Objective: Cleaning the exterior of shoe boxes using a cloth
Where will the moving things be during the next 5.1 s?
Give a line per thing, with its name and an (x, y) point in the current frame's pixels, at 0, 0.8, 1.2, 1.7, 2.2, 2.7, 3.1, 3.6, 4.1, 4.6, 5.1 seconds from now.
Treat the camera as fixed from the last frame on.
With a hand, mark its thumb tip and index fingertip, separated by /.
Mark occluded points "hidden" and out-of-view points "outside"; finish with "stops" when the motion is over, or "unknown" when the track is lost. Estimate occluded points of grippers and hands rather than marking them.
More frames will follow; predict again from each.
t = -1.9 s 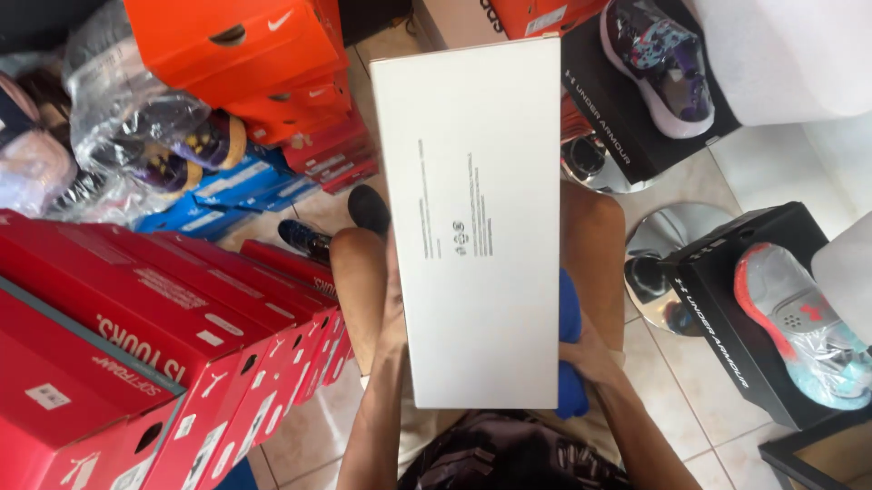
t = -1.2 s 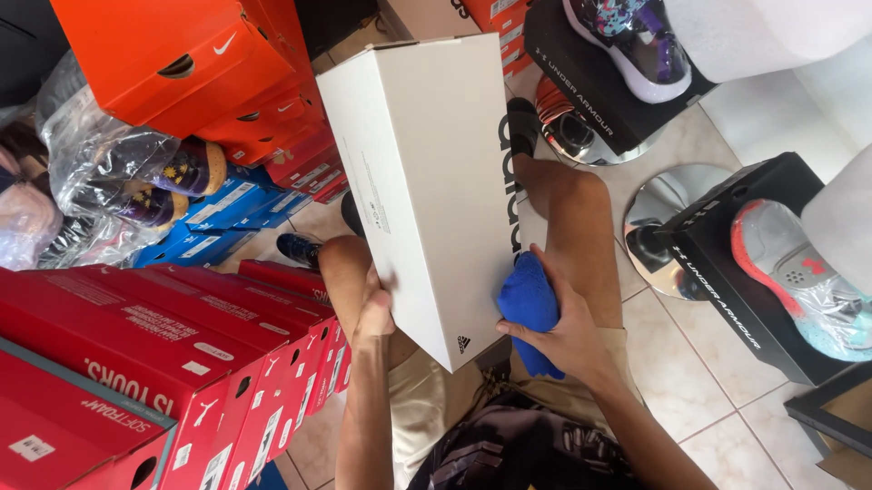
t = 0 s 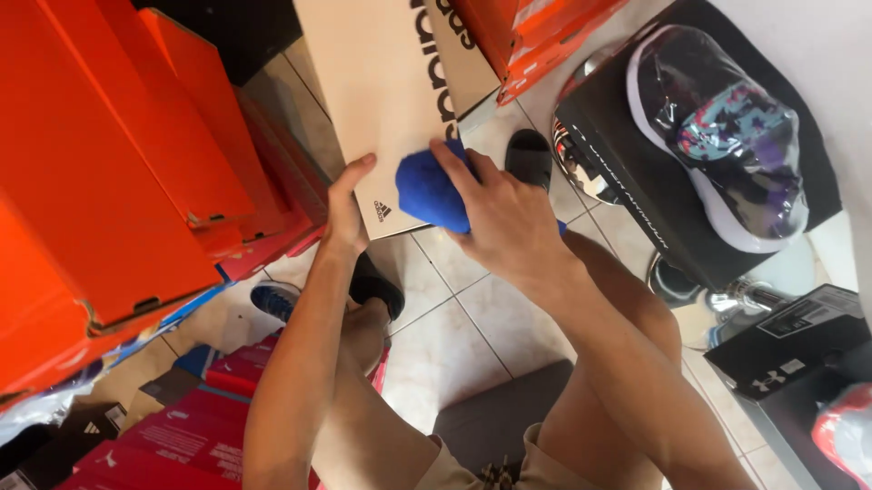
beige Adidas shoe box: (381, 95) (408, 53) (428, 41) (416, 47) (416, 47) (416, 47) (416, 47) (416, 47) (416, 47) (416, 47) hidden
blue cleaning cloth: (436, 191) (448, 285) (453, 271) (453, 266) (490, 305) (438, 298) (435, 332) (490, 389) (491, 379) (792, 434) outside
orange Nike shoe box: (68, 204) (68, 204) (68, 204) (68, 204) (68, 204) (68, 204) (68, 204) (28, 251) (46, 301) (448, 402) (533, 434)
left hand: (363, 154)/(380, 157) (385, 69)/(392, 83) (419, 84)/(365, 67) (413, 85)/(382, 74) (407, 296)/(400, 216) (445, 318)/(422, 256) (280, 305)/(285, 271) outside/(104, 322) outside/(159, 406) outside outside/(399, 470)
right hand: (452, 226)/(435, 145) (454, 289)/(438, 267) (449, 284)/(440, 253) (451, 266)/(446, 248) (439, 329)/(451, 268) (425, 271)/(436, 251) (433, 348)/(412, 304) (487, 406)/(470, 361) (487, 393)/(474, 352) (817, 462)/(811, 427) outside

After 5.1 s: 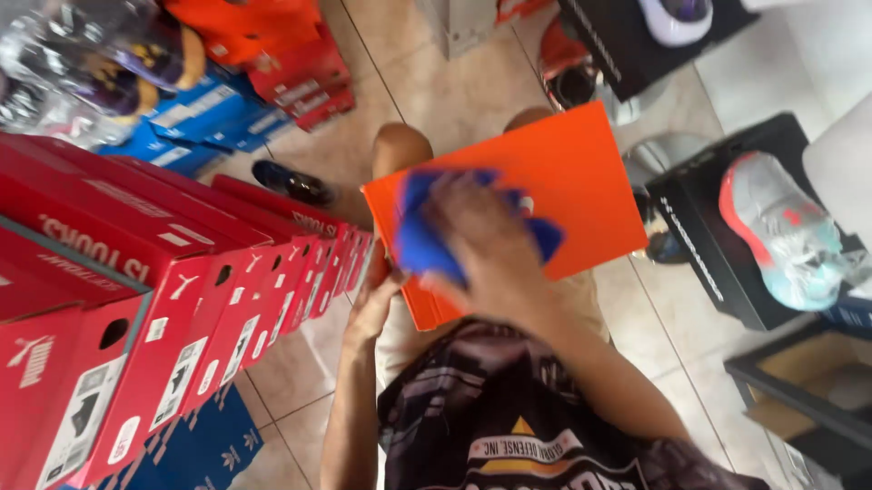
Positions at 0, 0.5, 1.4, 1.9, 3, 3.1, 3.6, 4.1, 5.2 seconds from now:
blue cleaning cloth: (456, 225) (638, 182) (644, 210) (754, 201) (570, 300) (510, 297) (463, 107) (473, 95) (613, 235)
orange Nike shoe box: (511, 211) (525, 213) (509, 220) (525, 210) (478, 196) (481, 198) (480, 195) (492, 198) (485, 201)
left hand: (411, 266)/(390, 230) (471, 344)/(446, 262) (408, 227)/(383, 197) (409, 223)/(338, 172) (498, 65)/(496, 24) (446, 74)/(436, 31) (373, 150)/(384, 100) (398, 146)/(402, 101) (520, 297)/(555, 266)
right hand: (419, 274)/(425, 204) (626, 185)/(650, 135) (627, 211)/(657, 173) (785, 206)/(774, 201) (561, 342)/(569, 288) (500, 351)/(481, 296) (425, 158)/(414, 95) (435, 96)/(423, 53) (644, 225)/(636, 212)

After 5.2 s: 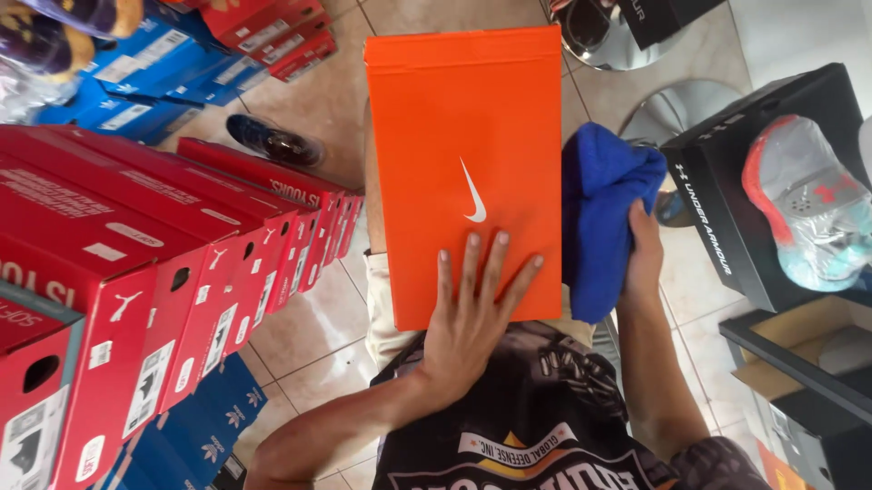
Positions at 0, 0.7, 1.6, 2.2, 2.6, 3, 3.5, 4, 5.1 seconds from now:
blue cleaning cloth: (606, 211) (700, 229) (428, 186) (527, 103) (380, 225) (518, 109) (591, 81) (633, 87) (669, 211)
orange Nike shoe box: (467, 180) (439, 144) (512, 148) (490, 148) (502, 146) (509, 155) (499, 150) (498, 145) (528, 219)
left hand: (504, 286)/(541, 254) (436, 329)/(352, 225) (385, 225)/(399, 208) (384, 213)/(389, 206) (401, 215)/(407, 198) (399, 211)/(410, 200) (392, 213)/(405, 191) (384, 213)/(406, 201) (471, 329)/(523, 323)
right hand: (639, 201)/(632, 185) (752, 245)/(722, 239) (401, 248)/(380, 192) (486, 133)/(485, 68) (342, 294)/(315, 245) (458, 137)/(458, 56) (565, 73)/outside (627, 89)/(638, 49) (683, 206)/(694, 182)

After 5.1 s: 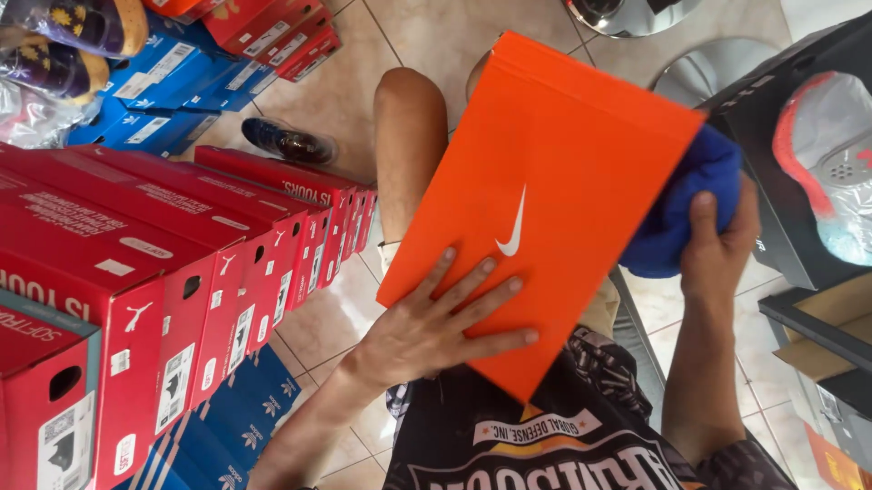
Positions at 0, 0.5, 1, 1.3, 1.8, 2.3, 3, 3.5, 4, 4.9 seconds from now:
blue cleaning cloth: (688, 201) (466, 177) (366, 87) (404, 86) (353, 180) (370, 254) (376, 200) (339, 250) (363, 230) (657, 355)
orange Nike shoe box: (538, 218) (328, 263) (352, 248) (396, 228) (347, 250) (246, 303) (372, 226) (370, 220) (321, 227) (559, 209)
left hand: (486, 330)/(537, 324) (412, 306)/(410, 259) (367, 305)/(368, 264) (348, 285)/(357, 248) (407, 296)/(385, 251) (363, 307)/(364, 212) (399, 284)/(378, 239) (393, 279)/(374, 230) (381, 293)/(365, 246) (483, 243)/(459, 167)
right hand: (703, 196)/(715, 169) (482, 240)/(477, 211) (343, 168)/(317, 93) (379, 107)/(368, 22) (373, 270)/(342, 200) (396, 298)/(354, 257) (384, 276)/(354, 202) (360, 306)/(317, 272) (390, 272)/(341, 242) (636, 329)/(630, 282)

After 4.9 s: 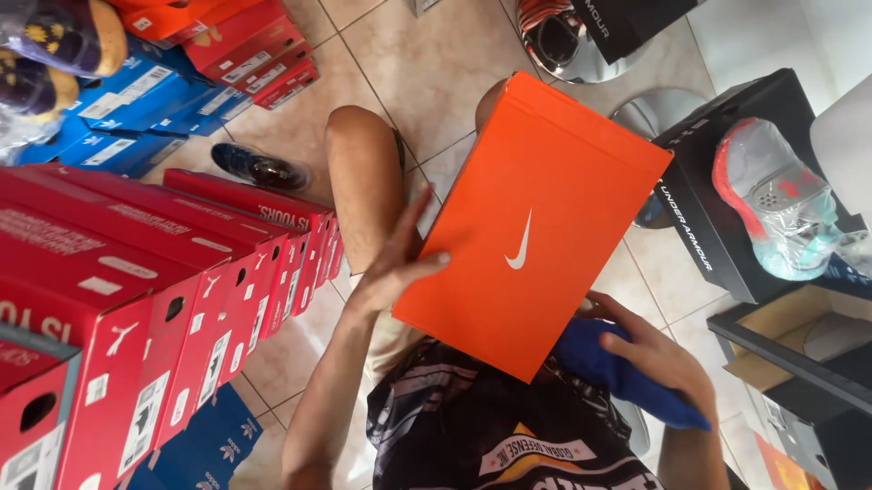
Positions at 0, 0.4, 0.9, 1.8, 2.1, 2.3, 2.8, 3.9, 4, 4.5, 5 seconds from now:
blue cleaning cloth: (616, 365) (613, 344) (520, 170) (486, 108) (488, 108) (491, 112) (496, 123) (528, 250) (531, 266) (697, 272) (809, 328)
orange Nike shoe box: (531, 229) (481, 191) outside (341, 37) (336, 25) (345, 35) (352, 10) stops
orange Nike shoe box: (170, 14) (170, 14) (170, 14) hidden hidden hidden hidden outside outside (523, 108) (587, 203)
left hand: (452, 260)/(427, 187) (423, 255)/(409, 209) (377, 78)/(334, 104) (336, 110)/(322, 98) (374, 116)/(362, 123) (369, 110)/(356, 111) (352, 100)/(342, 125) outside outside (427, 226)/(413, 173) (524, 294)/(476, 208)
right hand: (596, 340)/(589, 296) (581, 320)/(576, 259) (472, 154)/(464, 131) (434, 123)/(434, 106) (437, 122)/(437, 104) (442, 128)/(442, 111) (445, 133)/(449, 115) (500, 234)/(477, 206) (511, 249)/(492, 221) (771, 237)/(742, 187) (857, 280)/outside

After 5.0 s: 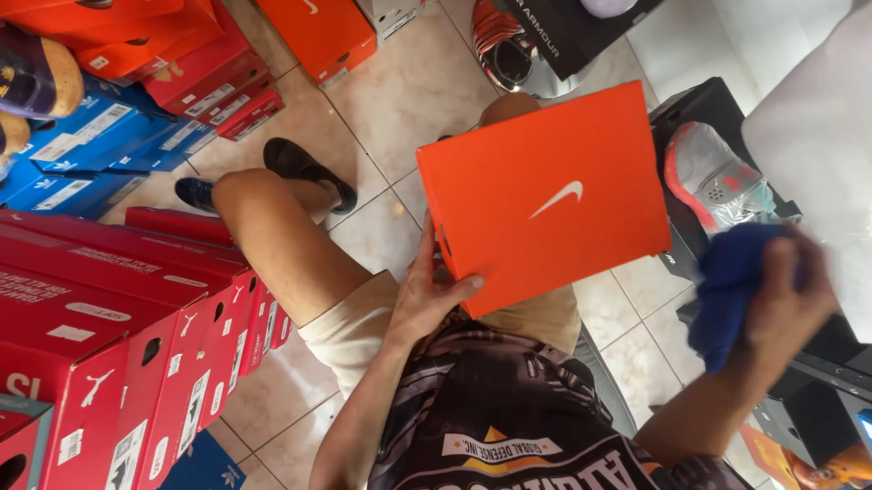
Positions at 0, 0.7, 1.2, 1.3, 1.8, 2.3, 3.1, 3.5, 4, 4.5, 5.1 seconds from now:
blue cleaning cloth: (738, 293) (525, 218) (557, 170) (501, 209) (464, 191) (500, 177) (444, 243) (498, 154) (532, 205) (460, 229) (530, 175)
orange Nike shoe box: (545, 199) (537, 200) (507, 223) (512, 226) (502, 235) (485, 225) (485, 205) (481, 206) (476, 193) (484, 174) (480, 170)
left hand: (481, 286)/(431, 211) (443, 199)/(413, 143) (411, 198)/(412, 173) (410, 195)/(406, 176) (392, 206)/(390, 182) (375, 198)/(379, 177) (366, 197)/(365, 184) (371, 191)/(375, 168) (367, 168)/(367, 147) (363, 151)/(357, 137) (358, 169)/(350, 141)
right hand: (771, 245)/(789, 222) (483, 258)/(474, 207) (507, 183)/(533, 115) (450, 249)/(453, 184) (419, 216)/(427, 154) (448, 183)/(466, 123) (401, 293)/(390, 238) (443, 155)/(460, 97) (499, 222)/(501, 168) (433, 275)/(426, 218) (486, 201)/(497, 135)

